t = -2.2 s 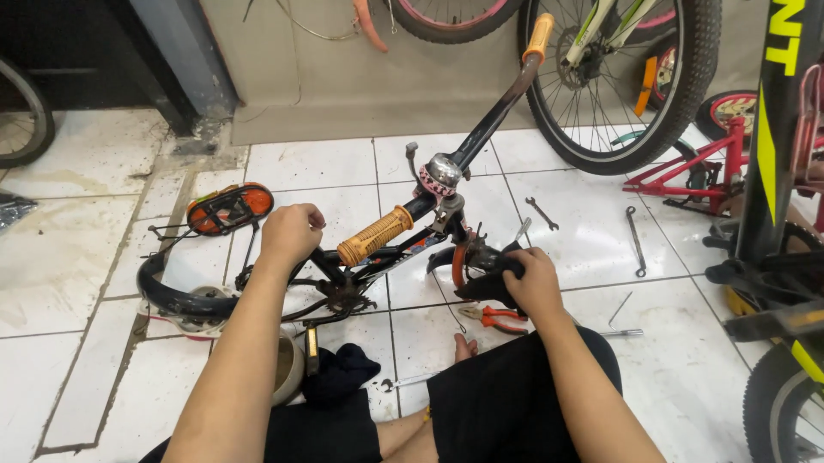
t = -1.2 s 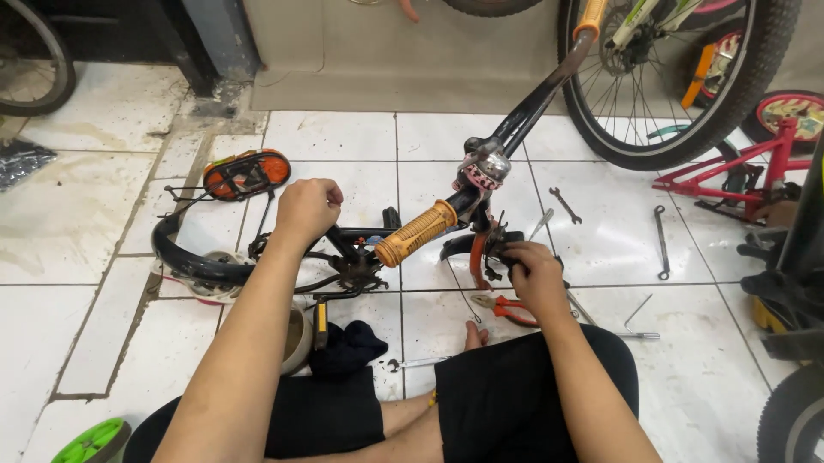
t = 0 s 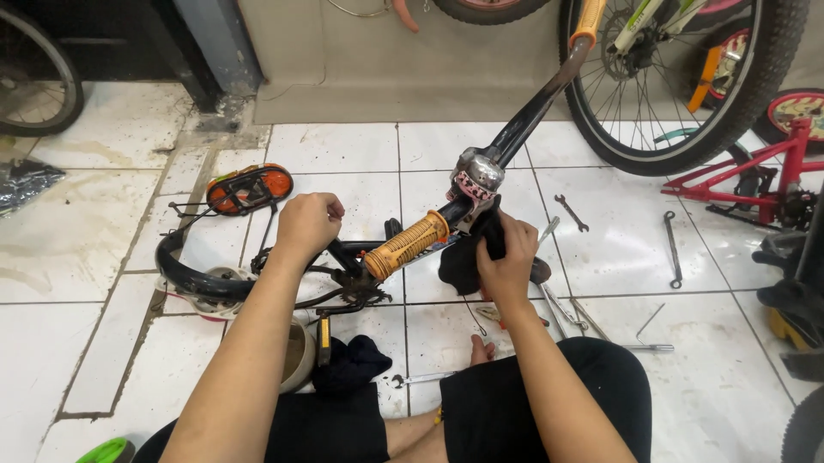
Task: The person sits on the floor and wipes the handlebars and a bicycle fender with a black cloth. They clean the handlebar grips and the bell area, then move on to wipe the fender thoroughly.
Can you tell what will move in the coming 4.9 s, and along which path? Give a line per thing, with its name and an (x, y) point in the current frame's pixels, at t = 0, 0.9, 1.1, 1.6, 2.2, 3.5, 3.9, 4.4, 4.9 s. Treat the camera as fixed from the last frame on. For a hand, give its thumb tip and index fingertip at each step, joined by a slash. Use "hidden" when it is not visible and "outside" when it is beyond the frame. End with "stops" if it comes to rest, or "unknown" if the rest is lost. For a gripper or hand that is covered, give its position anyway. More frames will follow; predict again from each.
black cloth: (469, 257) (451, 264) (425, 278) (406, 285) (378, 289) (380, 256) (393, 253) (362, 260) (324, 282)
small black bicycle frame with orange grips: (409, 247) (405, 251) (402, 253) (399, 254) (396, 256) (412, 255) (424, 250) (412, 258) (396, 259)
left hand: (328, 222)/(340, 218) (332, 224)/(341, 220) (332, 224)/(341, 220) (332, 225)/(341, 222) (330, 225)/(339, 223) (331, 219)/(335, 228) (335, 219)/(334, 230) (315, 215)/(311, 210) (295, 220)/(308, 238)
right hand: (483, 236)/(496, 208) (464, 242)/(467, 234) (450, 262)/(449, 253) (453, 258)/(452, 259) (391, 292)/(387, 283) (374, 279)/(363, 267) (394, 261)/(391, 241) (364, 273)/(363, 253) (334, 264)/(325, 237)

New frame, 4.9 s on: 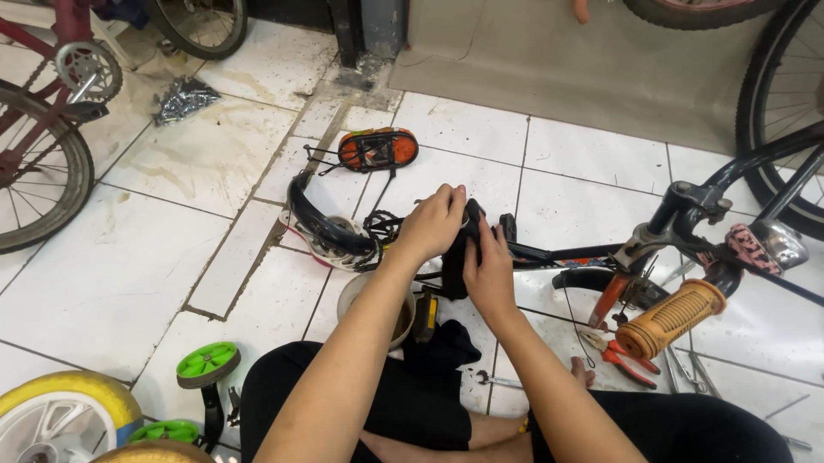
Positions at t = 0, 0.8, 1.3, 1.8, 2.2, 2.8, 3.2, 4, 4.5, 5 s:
black cloth: (460, 257) (506, 269) (524, 256) (523, 257) (659, 351) (762, 305) (779, 268) (751, 221) (702, 265) (645, 289)
small black bicycle frame with orange grips: (547, 256) (587, 248) (608, 260) (708, 253) (710, 260) (678, 253) (640, 262) (615, 237) (631, 219) (624, 212)
left hand: (459, 189)/(456, 210) (472, 184)/(465, 206) (605, 241)/(594, 214) (784, 328)/(734, 231) (765, 311)/(734, 222) (748, 323)/(724, 241) (736, 382)/(714, 291) (637, 246)/(641, 189) (617, 182)/(588, 172) (602, 162)/(542, 163)
right hand: (473, 243)/(474, 214) (545, 260)/(535, 234) (544, 275)/(529, 253) (560, 309)/(556, 276) (692, 356)/(703, 330) outside/(792, 240) outside/(804, 147) (805, 109)/(784, 118) (747, 248)/(768, 226) (661, 279)/(672, 269)

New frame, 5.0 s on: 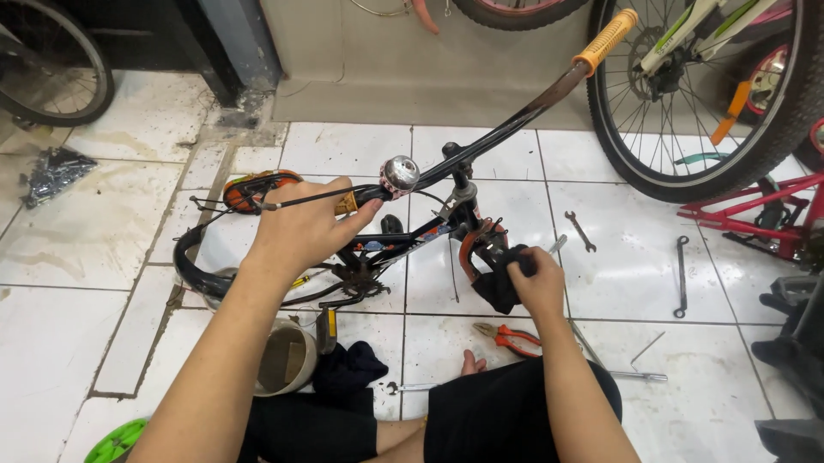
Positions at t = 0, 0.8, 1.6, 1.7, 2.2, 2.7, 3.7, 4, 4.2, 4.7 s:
black cloth: (503, 279) (461, 229) (460, 238) (452, 242) (456, 210) (467, 184) (474, 179) (463, 222) (468, 224) (445, 238)
small black bicycle frame with orange grips: (415, 238) (406, 236) (402, 236) (401, 238) (404, 238) (400, 240) (394, 245) stops
left hand: (376, 202)/(340, 208) (377, 199)/(342, 214) (379, 204)/(345, 215) (380, 201)/(346, 212) (382, 207)/(348, 216) (381, 213)/(345, 225) (384, 196)/(351, 212) stops
right hand: (513, 267)/(520, 257) (473, 229)/(471, 212) (478, 214)/(480, 192) (472, 229)/(475, 206) (463, 187)/(469, 168) (464, 182)/(467, 160) (465, 189)/(468, 166) (473, 237)/(469, 224) (462, 209)/(466, 199) (443, 222)/(439, 202)

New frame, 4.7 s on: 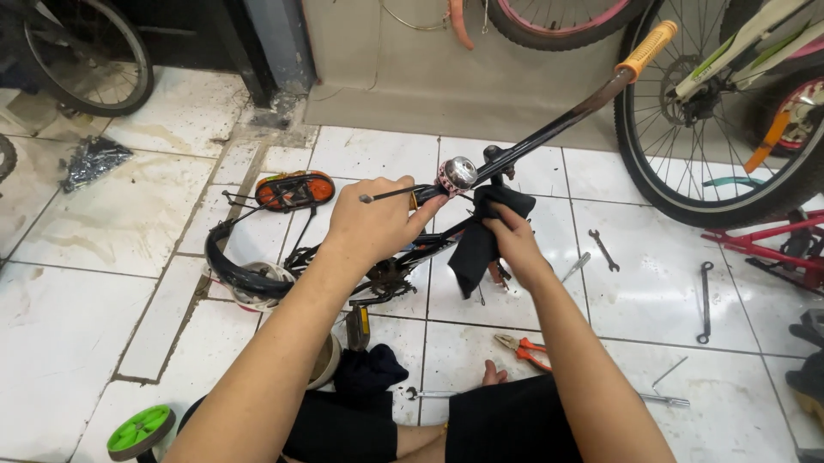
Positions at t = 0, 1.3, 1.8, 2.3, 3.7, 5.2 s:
black cloth: (482, 240) (473, 247) (481, 260) (510, 271) (455, 262) (473, 273)
small black bicycle frame with orange grips: (438, 242) (428, 243) (433, 240) (435, 240) (429, 251) (469, 249)
left hand: (439, 195)/(400, 208) (440, 196)/(405, 213) (407, 173)/(387, 203) (366, 155)/(377, 185) (401, 186)/(375, 184) (526, 286)/(475, 196)
right hand: (481, 224)/(477, 205) (466, 200)/(464, 195) (479, 213)/(491, 192) (531, 259)/(548, 232) (442, 266)/(432, 257) (453, 274)/(454, 265)

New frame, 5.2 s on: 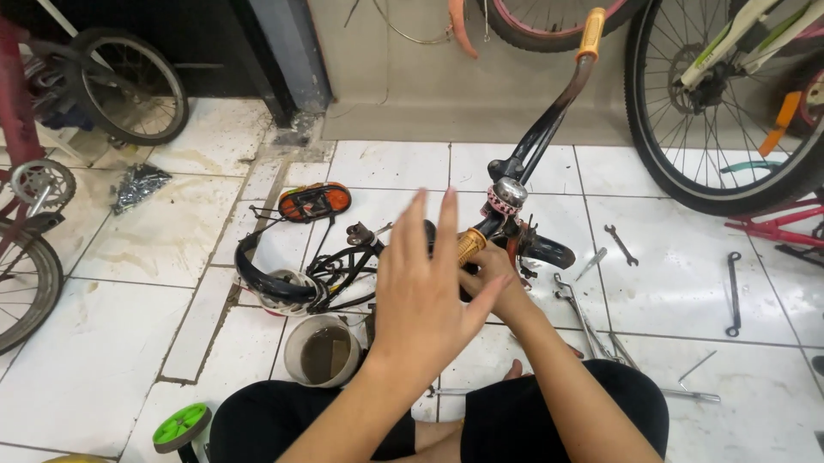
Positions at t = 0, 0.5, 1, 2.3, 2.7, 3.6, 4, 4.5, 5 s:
black cloth: (471, 273) (452, 261) (481, 245) (409, 273) (427, 246) (462, 244) (434, 257) (449, 246) (438, 266)
small black bicycle frame with orange grips: (466, 251) (447, 250) (446, 248) (449, 244) (452, 241) (438, 246) (441, 240) (436, 238) (443, 245)
left hand: (505, 275)/(450, 194) (424, 304)/(431, 231) (401, 259)/(412, 228) (395, 249)/(397, 232) (397, 249)/(399, 234) (398, 245)/(398, 235) (396, 245)/(399, 232) (394, 248)/(398, 233) (393, 240)/(396, 226)
right hand: (452, 275)/(453, 266) (459, 256)/(459, 236) (477, 237)/(478, 213) (421, 263)/(419, 242) (449, 220)/(447, 209) (476, 212)/(470, 215) (456, 214)/(449, 213) (473, 210)/(463, 217) (464, 241)/(454, 239)

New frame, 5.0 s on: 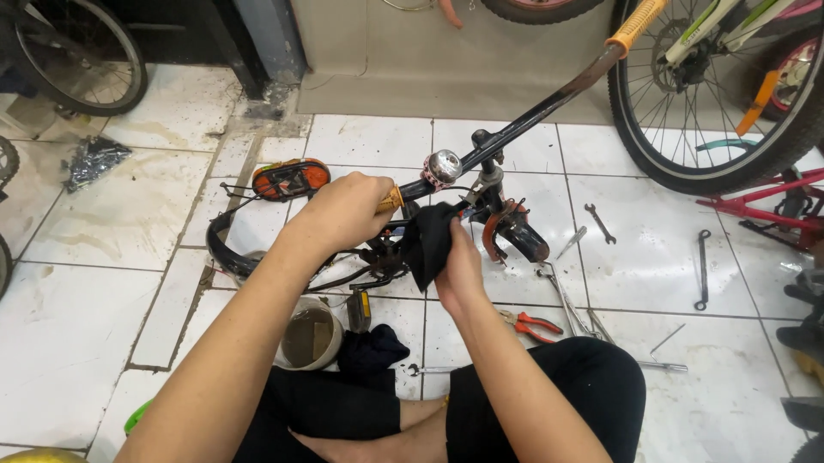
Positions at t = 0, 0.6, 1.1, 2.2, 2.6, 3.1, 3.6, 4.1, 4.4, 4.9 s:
black cloth: (429, 242) (409, 262) (457, 223) (448, 199) (457, 200) (523, 182) (479, 220) (419, 301) (411, 309) (411, 309)
small black bicycle frame with orange grips: (435, 219) (429, 222) (423, 225) (420, 227) (425, 225) (431, 220) (428, 222) (416, 220) (404, 229) (402, 235)
left hand: (384, 214)/(386, 199) (384, 205)/(386, 195) (395, 201)/(387, 189) (397, 198)/(384, 196) (392, 200)/(385, 199) (386, 209)/(377, 207) (385, 206)/(378, 202) (384, 223)/(385, 214) (371, 251)/(381, 226) (435, 276)/(436, 239)
right hand: (456, 216)/(445, 214) (425, 234)/(407, 240) (443, 196)/(438, 190) (476, 171)/(475, 173) (456, 193)/(452, 181) (552, 177)/(567, 163) (486, 213)/(493, 205) (422, 289)/(414, 280) (441, 277)/(430, 271) (463, 184)/(490, 164)

